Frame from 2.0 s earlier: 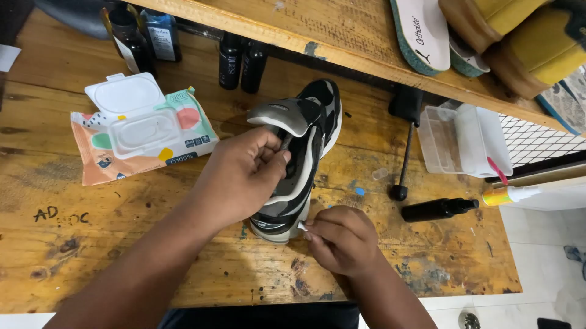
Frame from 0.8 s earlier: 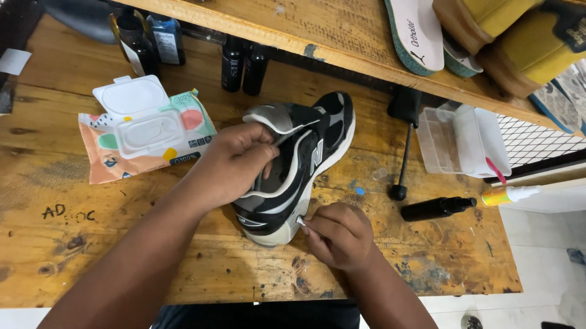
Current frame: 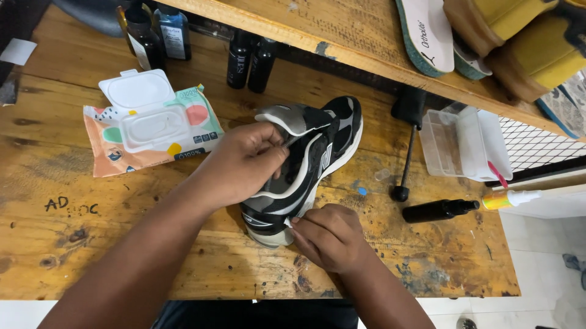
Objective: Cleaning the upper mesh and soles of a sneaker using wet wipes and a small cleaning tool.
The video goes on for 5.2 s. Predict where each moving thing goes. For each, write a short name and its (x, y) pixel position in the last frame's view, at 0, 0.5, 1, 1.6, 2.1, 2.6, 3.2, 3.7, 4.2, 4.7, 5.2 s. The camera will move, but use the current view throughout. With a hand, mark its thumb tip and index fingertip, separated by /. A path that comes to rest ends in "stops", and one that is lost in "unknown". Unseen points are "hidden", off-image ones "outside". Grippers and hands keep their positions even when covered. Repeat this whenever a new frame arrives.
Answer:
small cleaning tool wrapped in a wet wipe: (289, 223) (282, 223) (285, 223) (284, 223) (279, 224) (286, 223) (279, 225) (274, 227) (276, 230) (285, 231) (284, 229)
left hand: (285, 150)/(283, 162) (288, 151)/(285, 162) (290, 152)/(286, 164) (289, 151)/(287, 162) (289, 151)/(285, 164) (291, 153)/(285, 165) (294, 155)/(288, 168) (296, 159)/(290, 168) (297, 162)/(290, 170) stops
right hand: (291, 231)/(295, 222) (289, 223)/(290, 222) (289, 226)/(291, 222) (285, 229)/(290, 223) (282, 229)/(286, 226) (286, 231)/(292, 224) (280, 238)/(284, 228) (279, 227)/(280, 230) (280, 230)/(281, 233) (287, 237)/(290, 234) (288, 232)/(289, 232)

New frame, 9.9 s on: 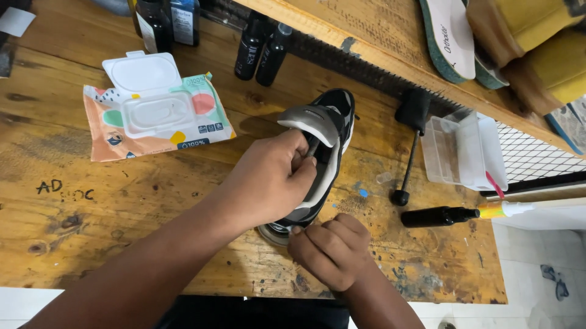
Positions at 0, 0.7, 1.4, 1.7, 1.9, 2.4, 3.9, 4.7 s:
small cleaning tool wrapped in a wet wipe: (291, 229) (283, 229) (313, 229) (304, 231) (301, 229) (298, 229) stops
right hand: (296, 227)/(296, 235) (287, 228)/(288, 233) (314, 234)/(322, 233) (308, 237)/(311, 236) (304, 233)/(306, 232) (298, 234)/(300, 232) (300, 236)/(301, 231) (300, 230)/(302, 233)

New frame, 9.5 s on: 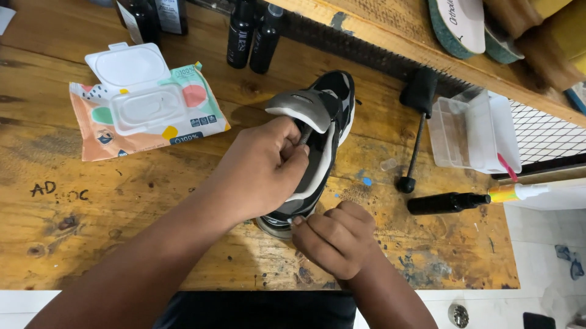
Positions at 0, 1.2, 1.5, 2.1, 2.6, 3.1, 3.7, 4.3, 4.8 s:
small cleaning tool wrapped in a wet wipe: (291, 221) (294, 221) (304, 216) (311, 213) (311, 212) (326, 207) (350, 198) (354, 192) (374, 193)
left hand: (304, 150)/(297, 156) (300, 149)/(292, 156) (299, 148)/(292, 155) (298, 148)/(293, 157) (297, 148)/(290, 158) (288, 146)/(291, 150) (287, 145)/(293, 151) (287, 145)/(293, 150) (300, 157)/(307, 149)
right hand: (298, 219)/(299, 226) (301, 219)/(302, 225) (303, 228)/(307, 220) (313, 214)/(316, 218) (305, 221)/(314, 217) (330, 212)/(328, 207) (348, 194)/(347, 196) (360, 184)/(359, 187) (379, 183)/(378, 186)

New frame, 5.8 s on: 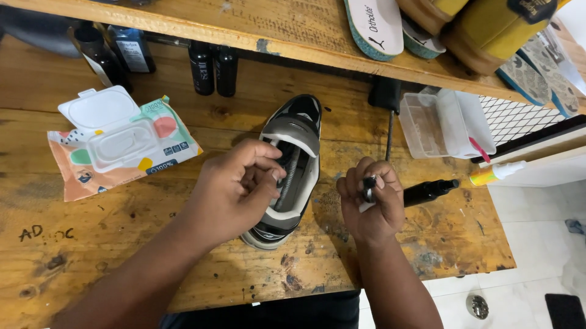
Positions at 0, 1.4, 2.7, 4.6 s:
left hand: (271, 174)/(280, 156) (271, 168)/(285, 164) (275, 175)/(290, 173) unknown

